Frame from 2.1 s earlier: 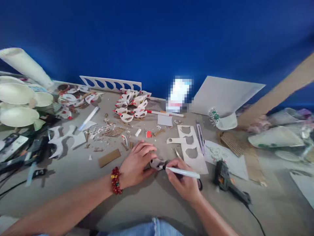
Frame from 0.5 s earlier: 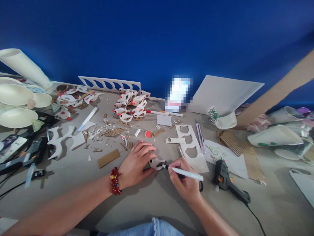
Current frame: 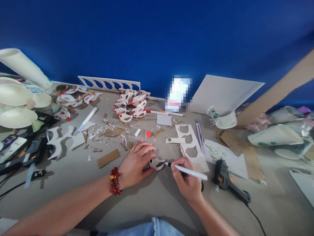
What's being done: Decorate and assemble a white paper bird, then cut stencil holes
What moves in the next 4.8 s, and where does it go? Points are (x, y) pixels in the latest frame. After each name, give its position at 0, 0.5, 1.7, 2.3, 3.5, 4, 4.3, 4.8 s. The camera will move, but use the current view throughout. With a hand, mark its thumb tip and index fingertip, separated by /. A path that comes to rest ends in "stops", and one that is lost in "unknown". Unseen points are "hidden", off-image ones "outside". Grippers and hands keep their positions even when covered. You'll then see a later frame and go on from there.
white marker with black tip: (186, 170) (185, 170) (181, 174) (182, 174) (184, 171) (186, 172) (190, 171) (184, 172)
right hand: (173, 166)/(173, 168) (172, 166)/(172, 168) (169, 169)/(169, 171) (171, 169)/(171, 172) (171, 167)/(171, 169) (173, 167)/(173, 170) (177, 165)/(177, 165) (172, 165)/(170, 157)

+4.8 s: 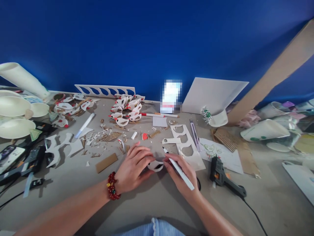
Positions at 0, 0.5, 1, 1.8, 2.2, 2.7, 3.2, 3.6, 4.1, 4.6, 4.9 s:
white paper bird: (156, 167) (157, 163) (155, 165) (149, 166) (152, 169) (149, 167) (160, 150) stops
white marker with black tip: (180, 170) (182, 179) (177, 187) (181, 200) (190, 178) (190, 181) (194, 165) (190, 166) stops
left hand: (153, 170)/(156, 162) (151, 167)/(153, 155) (151, 167)/(152, 162) (147, 171)/(152, 158) (148, 170)/(155, 159) (146, 161)/(156, 156) (159, 142)/(164, 146) (160, 145)/(165, 146) stops
right hand: (167, 164)/(165, 157) (170, 169)/(168, 165) (170, 175)/(163, 172) (169, 188)/(164, 187) (177, 175)/(175, 175) (177, 180)/(175, 179) (179, 161)/(180, 163) (176, 163)/(176, 164) (173, 163)/(173, 164) (173, 164)/(174, 164) (174, 162)/(175, 162)

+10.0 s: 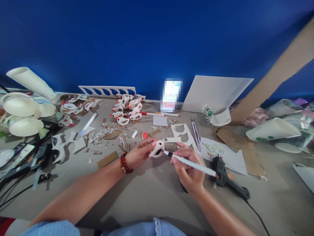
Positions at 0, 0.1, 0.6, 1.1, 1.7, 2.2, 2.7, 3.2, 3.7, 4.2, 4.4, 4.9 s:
white paper bird: (158, 149) (157, 149) (158, 149) (157, 149) (157, 149) (157, 149) (157, 149) (159, 148) (160, 147) (161, 147) (166, 147) (164, 152)
white marker with black tip: (188, 163) (187, 163) (187, 164) (186, 163) (188, 163) (187, 162) (194, 163) (181, 166) (177, 167) (181, 166) (194, 157) (192, 154)
left hand: (157, 143)/(163, 144) (157, 142)/(163, 144) (157, 143)/(162, 144) (157, 143)/(163, 144) (158, 143)/(162, 144) (158, 143)/(162, 144) (156, 143)/(161, 143) (154, 145)/(157, 141) (155, 147)/(156, 140) (157, 146)/(158, 142) (157, 145)/(159, 142) (159, 160)/(166, 147)
right hand: (174, 158)/(175, 158) (173, 158)/(174, 158) (173, 159)/(174, 159) (172, 159)/(173, 159) (174, 157)/(175, 158) (173, 158)/(174, 158) (181, 157)/(181, 153) (166, 162)/(170, 151) (167, 160)/(166, 154) (170, 160)/(168, 156) (178, 151)/(183, 143) (177, 149)/(180, 142)

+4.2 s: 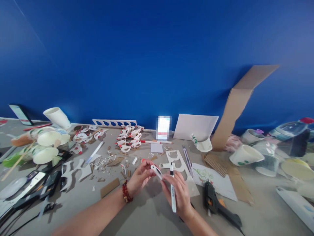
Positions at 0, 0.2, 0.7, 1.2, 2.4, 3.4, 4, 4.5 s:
white paper bird: (156, 171) (161, 171) (160, 176) (155, 180) (150, 180) (134, 157) (131, 157) (133, 159)
white marker with black tip: (173, 187) (182, 179) (181, 177) (177, 179) (170, 180) (164, 169) (152, 159) (152, 183)
left hand: (153, 171)/(154, 167) (153, 169)/(156, 167) (155, 183)/(160, 171) (152, 185)/(157, 176) (148, 184)/(151, 176) (134, 163)/(133, 156) (131, 162)/(129, 154) (133, 164)/(132, 157)
right hand: (165, 183)/(162, 178) (170, 174)/(173, 167) (169, 173)/(172, 167) (165, 177)/(168, 170) (167, 176)/(163, 166) (162, 169)/(157, 161) (156, 162)/(149, 157) (153, 182)/(145, 178)

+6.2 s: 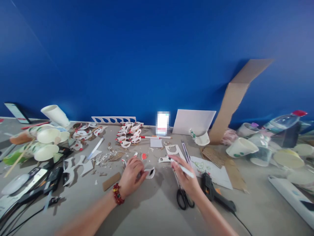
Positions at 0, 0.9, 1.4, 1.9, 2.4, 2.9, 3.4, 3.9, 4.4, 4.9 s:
white marker with black tip: (183, 168) (174, 163) (174, 164) (172, 161) (177, 162) (159, 151) stops
white marker cap: hidden (136, 155) (149, 159) (154, 164) (160, 167) (146, 150) (147, 151) (147, 151) hidden hidden
small red paper piece: (144, 156) (144, 156) (144, 156) (144, 156) (144, 156) (144, 156) (145, 156) (142, 153) (150, 157) (155, 162)
black-handled scissors: (181, 189) (181, 189) (181, 189) (181, 189) (181, 189) (181, 189) (181, 189) (181, 189) (182, 188) (185, 176)
left hand: (147, 172)/(145, 175) (134, 157)/(137, 156) (147, 159)/(148, 158) (153, 164)/(152, 164) (161, 168)/(160, 169) (147, 150)/(149, 152) (145, 159)/(145, 157) (143, 156)/(143, 153) (150, 158)/(150, 154) (154, 164)/(154, 158)
right hand: (175, 163)/(169, 158) (167, 160)/(167, 163) (168, 160)/(166, 164) (166, 157)/(166, 164) (169, 156)/(170, 165) (176, 162)/(177, 158) (170, 167)/(171, 165) (189, 192)/(194, 198) (189, 200)/(195, 206) (183, 191)/(181, 187)

